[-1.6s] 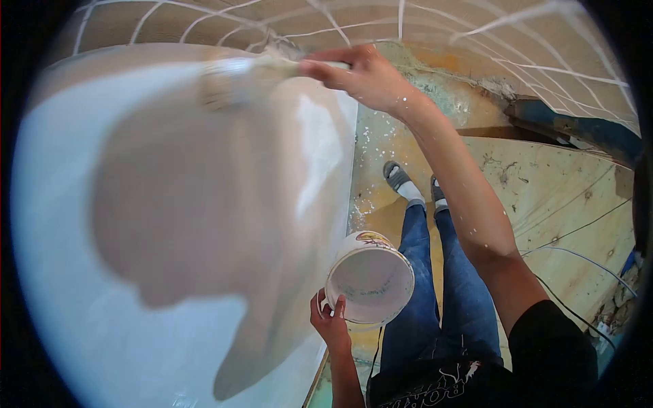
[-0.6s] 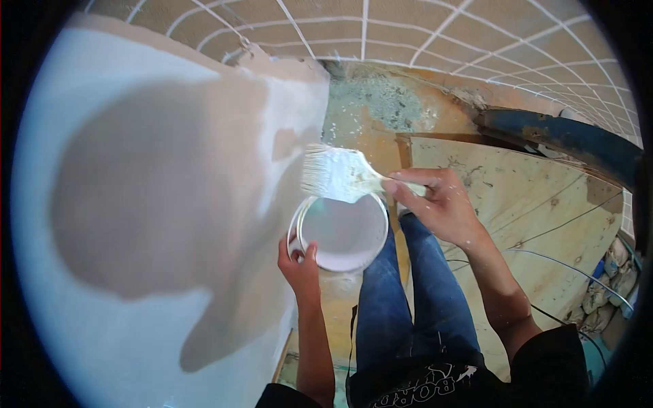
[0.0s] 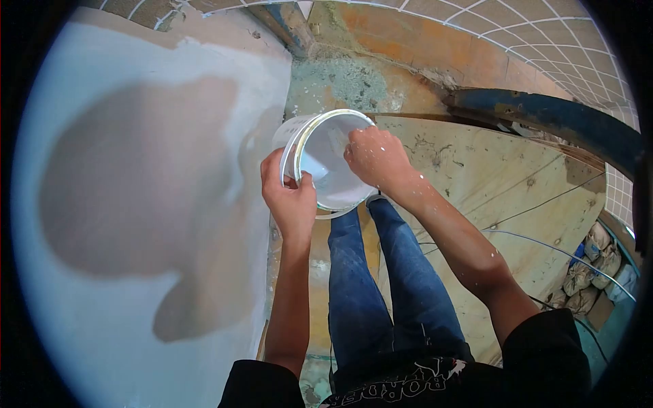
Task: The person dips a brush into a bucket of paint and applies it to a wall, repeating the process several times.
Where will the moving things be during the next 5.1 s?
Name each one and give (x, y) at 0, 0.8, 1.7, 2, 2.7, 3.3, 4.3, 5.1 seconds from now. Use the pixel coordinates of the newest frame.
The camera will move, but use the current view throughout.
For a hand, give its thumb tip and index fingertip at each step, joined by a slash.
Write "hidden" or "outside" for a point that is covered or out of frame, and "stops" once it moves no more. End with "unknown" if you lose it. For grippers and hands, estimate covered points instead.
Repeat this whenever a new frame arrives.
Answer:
white plastic paint bucket: (324, 161) (322, 161) (320, 184) (315, 193) (308, 201) (310, 206) (310, 191) (282, 195)
wide paintbrush: (345, 153) (358, 178) (369, 194) (374, 196) (373, 207) (376, 209) (374, 202) (149, 17)
left hand: (303, 175)/(291, 148) (295, 176)/(278, 144) (284, 196)/(273, 167) (283, 204)/(275, 170) (283, 217)/(274, 181) (285, 222)/(274, 187) (286, 208)/(270, 179) (254, 216)/(241, 195)
right hand: (354, 154)/(359, 153) (395, 206)/(387, 183) (404, 223)/(394, 201) (408, 223)/(399, 199) (405, 226)/(401, 211) (406, 216)/(411, 212) (407, 210)/(398, 194) (172, 9)/(192, 27)

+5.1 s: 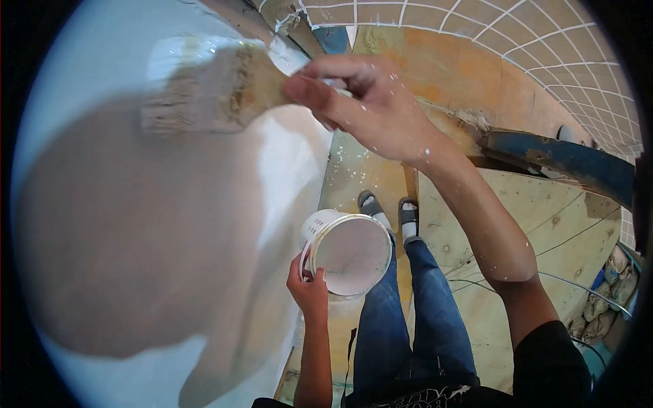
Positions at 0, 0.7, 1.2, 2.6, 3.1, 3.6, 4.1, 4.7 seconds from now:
white plastic paint bucket: (347, 252) (358, 257) (365, 266) (357, 260) (358, 258) (359, 259) (355, 263) (377, 247)
wide paintbrush: (245, 87) (323, 101) (220, 69) (319, 63) (333, 81) (277, 50) (338, 106) hidden
left hand: (320, 270)/(307, 250) (333, 277)/(317, 256) (338, 289)/(320, 267) (330, 280)/(312, 261) (330, 278)/(314, 258) (330, 280)/(316, 259) (329, 282)/(314, 262) (323, 299)/(310, 281)
right hand: (289, 94)/(296, 108) (334, 100)/(343, 107) (288, 57)/(271, 53) (347, 73)/(343, 74) (344, 81)/(348, 84) (322, 60)/(311, 59) (347, 107)/(350, 112) (99, 337)/(92, 296)

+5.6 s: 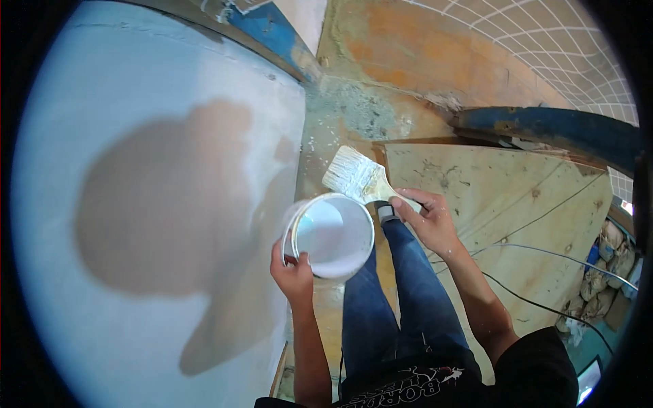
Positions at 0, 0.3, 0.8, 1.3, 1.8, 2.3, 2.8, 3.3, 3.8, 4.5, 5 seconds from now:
white plastic paint bucket: (330, 236) (331, 198) (331, 183) (334, 183) (335, 187) (337, 189) (337, 189) (340, 188) (335, 185) (335, 180) (335, 178)
wide paintbrush: (369, 182) (377, 194) (339, 176) (335, 176) (343, 181) (346, 184) (359, 191) (361, 189) (362, 188) (359, 182) (362, 179)
left hand: (305, 255)/(291, 235) (314, 214)/(300, 200) (323, 191)/(312, 177) (324, 191)/(316, 179) (325, 194)/(318, 182) (326, 197)/(319, 185) (327, 195)/(321, 182) (328, 195)/(322, 182) (327, 193)/(320, 179) (324, 187)/(316, 175) (324, 186)/(317, 173)
right hand: (394, 201)/(390, 196) (399, 210)/(398, 202) (346, 185)/(349, 185) (342, 183)/(342, 183) (348, 189)/(352, 189) (359, 195)/(356, 188) (379, 204)/(370, 192) (380, 200)/(372, 190) (381, 199)/(375, 189) (376, 191)/(375, 186) (378, 189)/(379, 184)

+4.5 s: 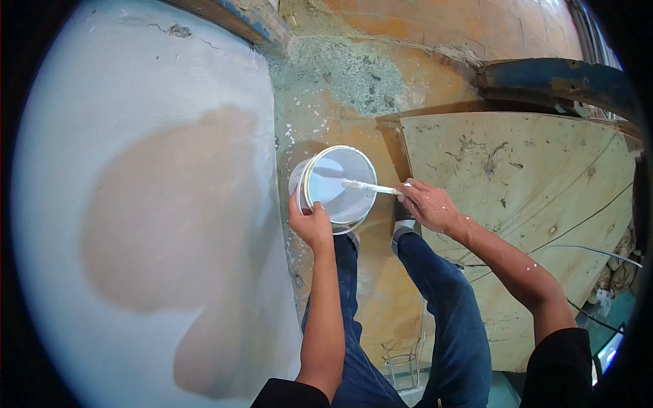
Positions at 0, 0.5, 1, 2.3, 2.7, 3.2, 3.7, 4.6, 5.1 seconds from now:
wide paintbrush: (373, 188) (377, 181) (384, 152) (284, 67) (250, 44) (271, 62) (275, 65) (276, 74) (227, 40)
left hand: (316, 203)/(300, 185) (316, 201)/(301, 181) (309, 199)/(293, 186) (301, 195)/(297, 173) (305, 194)/(300, 175) (298, 193)/(294, 173) (299, 191)/(294, 170) (304, 196)/(299, 178) (309, 196)/(304, 177)
right hand: (404, 200)/(401, 189) (406, 194)/(406, 186) (409, 162)/(410, 164) (293, 65)/(307, 67) (268, 38)/(284, 48) (282, 64)/(288, 67) (285, 63)/(301, 70) (286, 76)/(294, 79) (238, 39)/(258, 47)

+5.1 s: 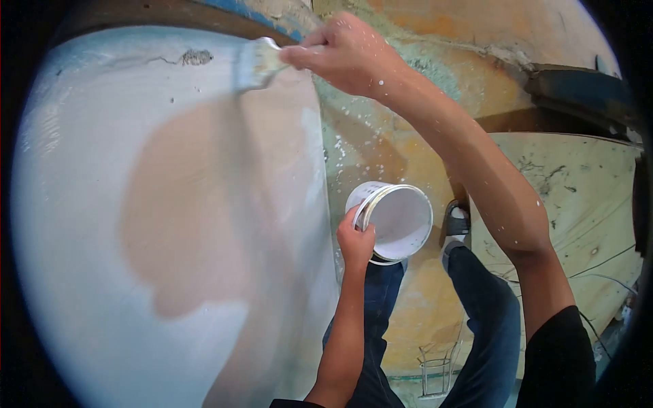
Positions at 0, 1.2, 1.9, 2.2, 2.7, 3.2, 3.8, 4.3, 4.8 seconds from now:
wide paintbrush: (266, 60) (184, 39) (223, 49) (169, 43) (238, 51) (271, 62) (261, 55) (169, 31) (315, 66)
left hand: (368, 225)/(362, 204) (370, 225)/(364, 206) (370, 227)/(364, 207) (369, 227)/(362, 207) (369, 225)/(364, 204) (371, 227)/(365, 204) (368, 226)/(362, 203) (368, 225)/(363, 206) (353, 228)/(346, 208)
right hand: (281, 60)/(308, 67) outside/(267, 21) (267, 18)/(329, 58) outside/(294, 46) (264, 53)/(288, 62) (287, 62)/(319, 69) (290, 53)/(302, 58) outside/(270, 34) (331, 68)/(334, 73)

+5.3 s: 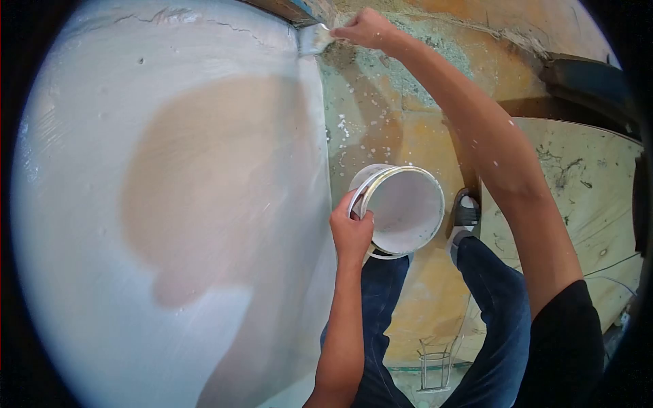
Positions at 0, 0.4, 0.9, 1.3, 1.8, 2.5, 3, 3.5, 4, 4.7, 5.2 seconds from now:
white plastic paint bucket: (397, 209) (392, 214) (389, 209) (397, 212) (398, 206) (462, 287) (497, 359) (469, 394) (455, 398) outside outside
wide paintbrush: (319, 38) outside (343, 60) (292, 38) (320, 59) (481, 279) (495, 317) (516, 383) (501, 375) (501, 397) (506, 381)
left hand: (366, 213)/(362, 190) (362, 218)/(358, 193) (358, 213)/(354, 187) (368, 214)/(365, 189) (366, 210)/(362, 187) (425, 305)/(412, 275) (459, 379)/(453, 359) outside/(406, 399) outside/(409, 398) outside/(403, 407) outside
right hand: (330, 34)/(347, 38) outside (352, 59)/(357, 64) (312, 40)/(328, 43) (336, 62)/(342, 66) (495, 307)/(495, 289) (504, 330)/(503, 323) (535, 395)/(543, 384) (524, 382)/(530, 371) (520, 402)/(529, 390) (532, 383)/(534, 380)

